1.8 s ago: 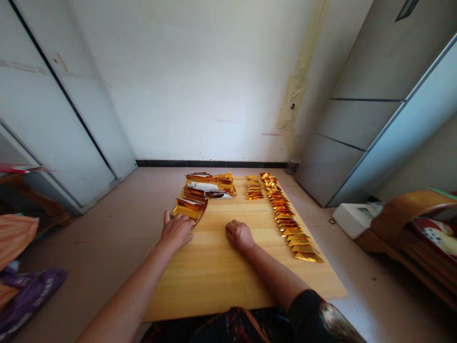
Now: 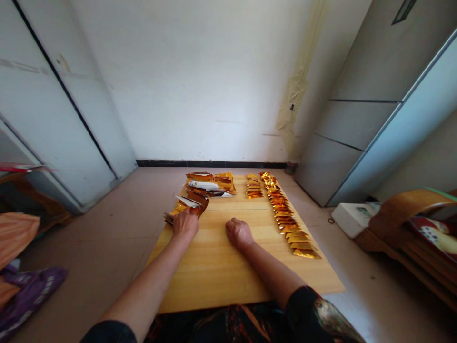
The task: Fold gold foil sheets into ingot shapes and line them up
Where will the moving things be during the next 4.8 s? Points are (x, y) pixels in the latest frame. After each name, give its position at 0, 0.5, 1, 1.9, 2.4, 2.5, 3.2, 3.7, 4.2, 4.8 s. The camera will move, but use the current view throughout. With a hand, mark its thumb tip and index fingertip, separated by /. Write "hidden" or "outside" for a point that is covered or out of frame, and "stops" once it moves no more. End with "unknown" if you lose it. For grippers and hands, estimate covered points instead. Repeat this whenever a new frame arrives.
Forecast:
gold foil sheet with white back: hidden hidden hidden (188, 197) (219, 206) (224, 212) (233, 232) (234, 232) (236, 228) (232, 226)
left hand: (194, 218)/(193, 216) (192, 218)/(196, 223) (192, 216)/(195, 222) (191, 204)/(192, 204) (213, 206)/(212, 202) (217, 210)/(215, 205) (225, 232)/(228, 222) (227, 231)/(237, 226) (235, 228)/(236, 220) (235, 249)/(237, 232)
right hand: (229, 227)/(228, 229) (228, 227)/(228, 229) (228, 228)/(228, 230) (229, 227)/(228, 230) (232, 223)/(228, 216) (238, 217)/(231, 211) (241, 223)/(237, 213) (243, 222)/(238, 217) (240, 222)/(238, 218) (236, 236)/(234, 234)

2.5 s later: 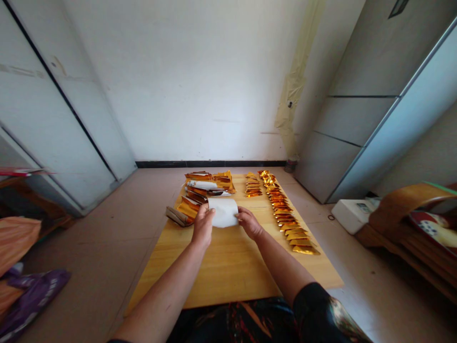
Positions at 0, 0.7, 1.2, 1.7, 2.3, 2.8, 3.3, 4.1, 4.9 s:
gold foil sheet with white back: (223, 212) (233, 230) (234, 230) (236, 227) (231, 225) stops
left hand: (215, 209)/(214, 205) (225, 231)/(228, 221) (227, 230)/(237, 224) (234, 227)/(235, 219) (235, 248)/(236, 230) (222, 238)/(234, 228) (223, 238)/(232, 233) (227, 228)/(229, 233) (226, 229)/(228, 224)
right hand: (237, 216)/(230, 210) (240, 221)/(237, 212) (242, 221)/(238, 216) (239, 220)/(238, 217) (236, 235)/(234, 233) (236, 233)/(238, 239) (246, 243)/(237, 233) (243, 223)/(239, 225) (241, 221)/(240, 219)

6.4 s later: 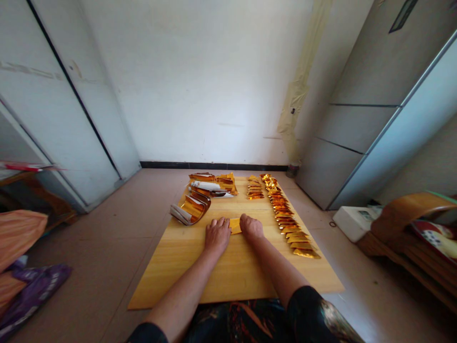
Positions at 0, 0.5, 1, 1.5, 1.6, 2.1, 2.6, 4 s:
right hand: (244, 219)/(243, 222) (243, 219)/(243, 221) (243, 220)/(243, 222) (244, 222)/(243, 223) (246, 222)/(245, 223) (234, 227)/(232, 228) (234, 232)/(235, 230) (249, 236)/(247, 233)

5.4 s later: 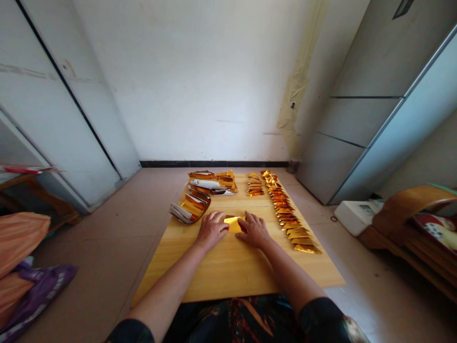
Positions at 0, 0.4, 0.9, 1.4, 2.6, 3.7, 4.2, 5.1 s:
right hand: (237, 234)/(238, 222) (238, 233)/(238, 225) (239, 235)/(238, 225) (244, 221)/(240, 222) (244, 220)/(243, 218) (249, 220)/(246, 216) (236, 221)/(234, 223) (232, 228)/(234, 223)

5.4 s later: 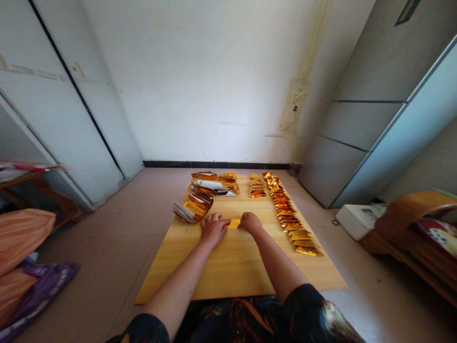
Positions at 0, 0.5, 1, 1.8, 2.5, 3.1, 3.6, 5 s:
right hand: (240, 229)/(240, 224) (250, 228)/(250, 225) (246, 226)/(245, 219) (247, 222)/(244, 220) (245, 224)/(241, 224) (245, 227)/(243, 230) (245, 224)/(245, 229) (243, 224)/(246, 222)

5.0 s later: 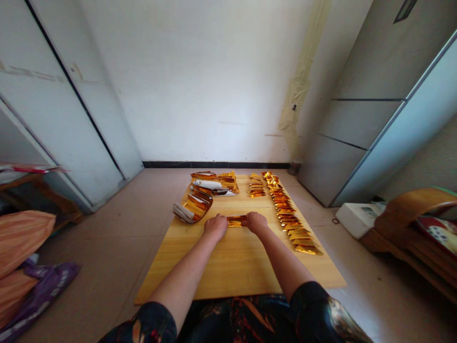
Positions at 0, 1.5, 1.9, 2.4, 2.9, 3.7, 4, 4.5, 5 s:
left hand: (226, 221)/(224, 222) (235, 223)/(236, 225) (233, 226)/(232, 227) (224, 230)/(232, 228) (220, 231)/(231, 228) (220, 231)/(230, 228) (222, 232)/(230, 229) (218, 224)/(220, 224) (226, 226)/(221, 223)
right hand: (243, 224)/(246, 221) (249, 221)/(250, 217) (240, 216)/(237, 215) (238, 222)/(236, 222) (233, 228)/(236, 222) (252, 228)/(251, 227) (239, 221)/(237, 220) (234, 225)/(231, 225) (235, 225)/(231, 225)

